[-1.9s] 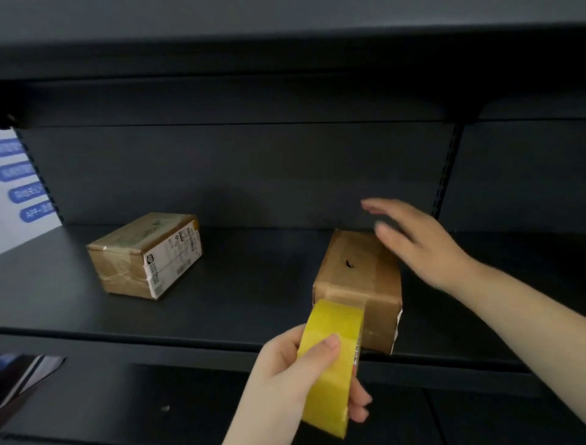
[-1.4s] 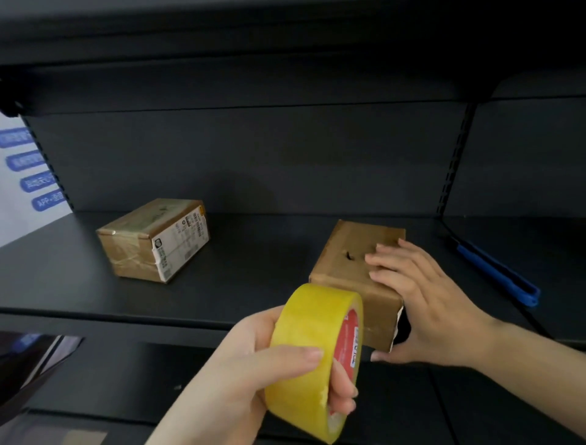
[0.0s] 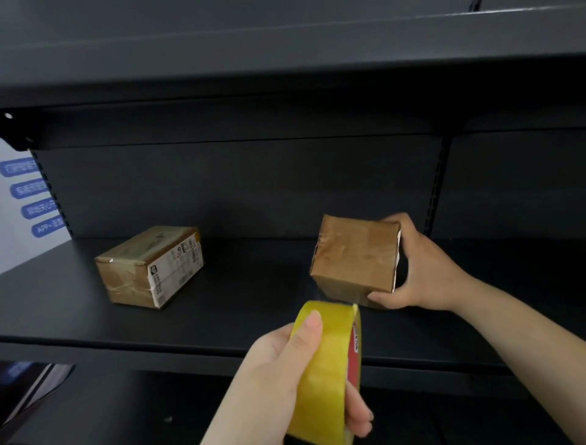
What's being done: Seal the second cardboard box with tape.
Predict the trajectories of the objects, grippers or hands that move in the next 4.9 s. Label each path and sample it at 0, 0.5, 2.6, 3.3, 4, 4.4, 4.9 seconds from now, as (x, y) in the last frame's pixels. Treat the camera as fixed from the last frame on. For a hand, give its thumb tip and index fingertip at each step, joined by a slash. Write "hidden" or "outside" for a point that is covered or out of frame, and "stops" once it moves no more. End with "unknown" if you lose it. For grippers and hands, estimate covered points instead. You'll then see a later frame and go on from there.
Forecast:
yellow tape roll: (327, 374) (365, 351) (294, 422) (336, 349) (339, 339) (335, 338) (326, 333)
cardboard box with curved mark: (357, 260) (358, 273) (340, 304) (351, 266) (340, 246) (335, 259) (327, 237)
left hand: (327, 330)/(359, 359) (371, 305)/(384, 318) (312, 391)/(323, 375) (347, 304)/(369, 325) (348, 297)/(359, 312) (340, 288)/(355, 304) (333, 288)/(350, 306)
right hand: (367, 304)/(375, 227) (376, 261)/(362, 236) (360, 361)/(352, 272) (367, 248)/(366, 224) (363, 198)/(353, 226) (352, 213)/(343, 241) (316, 197)/(327, 189)

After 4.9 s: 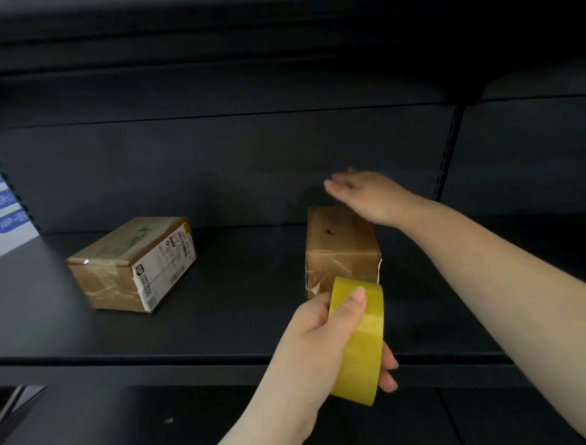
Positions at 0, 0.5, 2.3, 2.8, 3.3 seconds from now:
yellow tape roll: (357, 340) (328, 301) hidden (323, 303) (324, 301)
blue utility knife: (501, 273) (501, 273) hidden hidden (458, 261)
left hand: (365, 288)/(380, 305) (361, 269)/(331, 254) unknown
right hand: (323, 178)/(332, 169) (299, 223)/(323, 194) unknown

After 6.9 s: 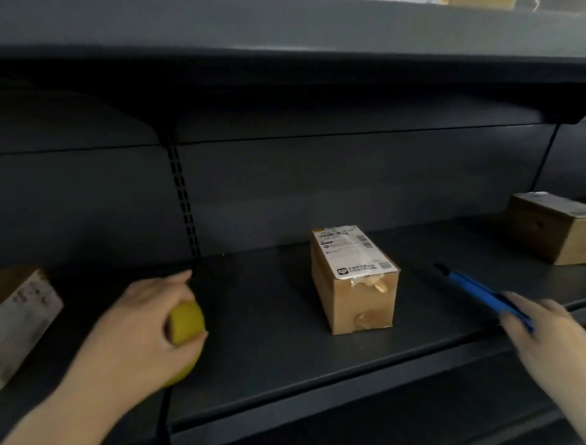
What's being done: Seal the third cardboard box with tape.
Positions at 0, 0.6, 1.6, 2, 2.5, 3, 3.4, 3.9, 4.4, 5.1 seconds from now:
yellow tape roll: hidden (195, 300) (223, 301) (223, 301) (223, 301) (223, 301) (223, 301) (209, 297) (262, 273) (487, 276)
cardboard box with white label: (354, 280) (354, 280) (362, 276) (369, 267) (407, 214) (366, 279) (393, 278) (359, 273) (368, 264) (368, 264)
blue utility knife: hidden (439, 267) (482, 256) stops

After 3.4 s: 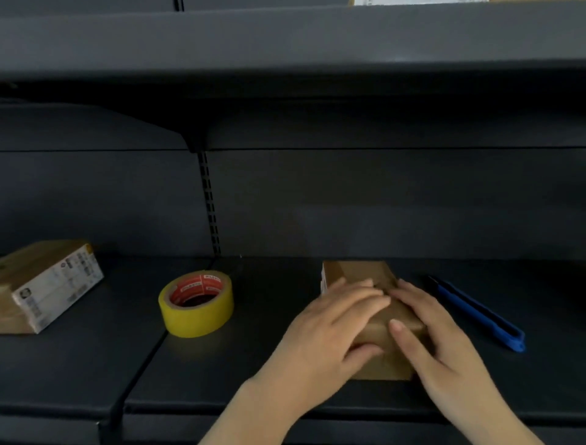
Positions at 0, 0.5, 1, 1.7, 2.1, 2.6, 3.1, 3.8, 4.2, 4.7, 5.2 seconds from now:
yellow tape roll: (196, 303) (201, 295) (214, 284) (330, 353) (356, 427) (355, 372) (352, 361) (344, 380) (324, 391) (285, 425) (284, 398)
cardboard box with white label: (371, 318) (341, 304) (340, 297) (340, 297) (340, 297) (340, 297) (340, 297) (340, 297) (332, 303) (341, 338) (344, 284)
left hand: (390, 351)/(397, 291) (246, 310)/(216, 298) (261, 313)/(236, 312) (380, 402)/(364, 335) (396, 421)/(407, 368) (385, 350)/(387, 336) (381, 352)/(379, 329) (368, 376)/(370, 341) (350, 383)/(365, 361) (290, 404)/(306, 384) (311, 360)/(328, 369)
right hand: (392, 327)/(381, 290) (356, 302)/(357, 263) (348, 262)/(349, 218) (362, 227)/(343, 234) (363, 197)/(363, 198) (347, 239)/(350, 237) (343, 249)/(349, 250) (325, 244)/(336, 252) (354, 370)/(339, 295) (341, 440)/(341, 328) (348, 337)/(364, 247)

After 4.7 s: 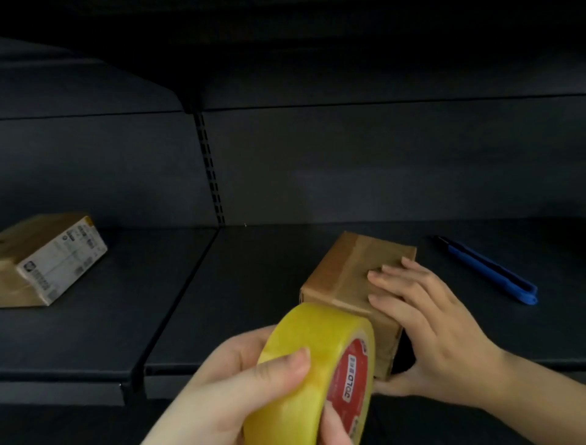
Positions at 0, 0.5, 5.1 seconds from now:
yellow tape roll: (311, 378) (319, 341) (295, 134)
cardboard box with white label: (359, 295) (362, 241) (282, 279)
left hand: (317, 358)/(325, 341) (341, 312)/(355, 322) (308, 83)/(335, 111)
right hand: (359, 391)/(357, 287) (365, 295)/(380, 204) (243, 275)/(307, 259)

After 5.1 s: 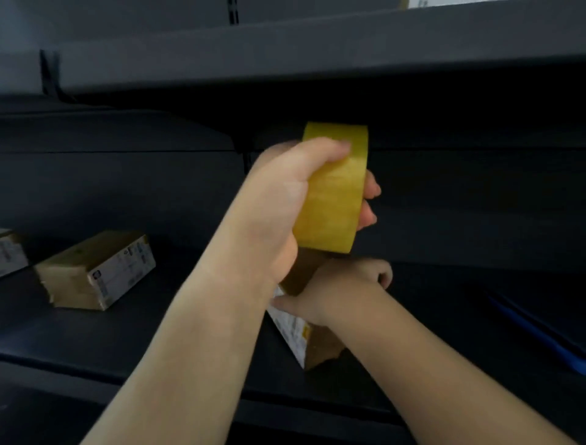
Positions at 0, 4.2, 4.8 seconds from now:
yellow tape roll: (331, 187) (303, 397) (332, 364)
cardboard box with white label: (309, 312) (367, 296) (378, 290)
left hand: (345, 148)/(367, 172) (324, 351)/(345, 384) (348, 315)/(368, 343)
right hand: (273, 303)/(335, 295) (383, 298)/(382, 244) (400, 256)/(398, 240)

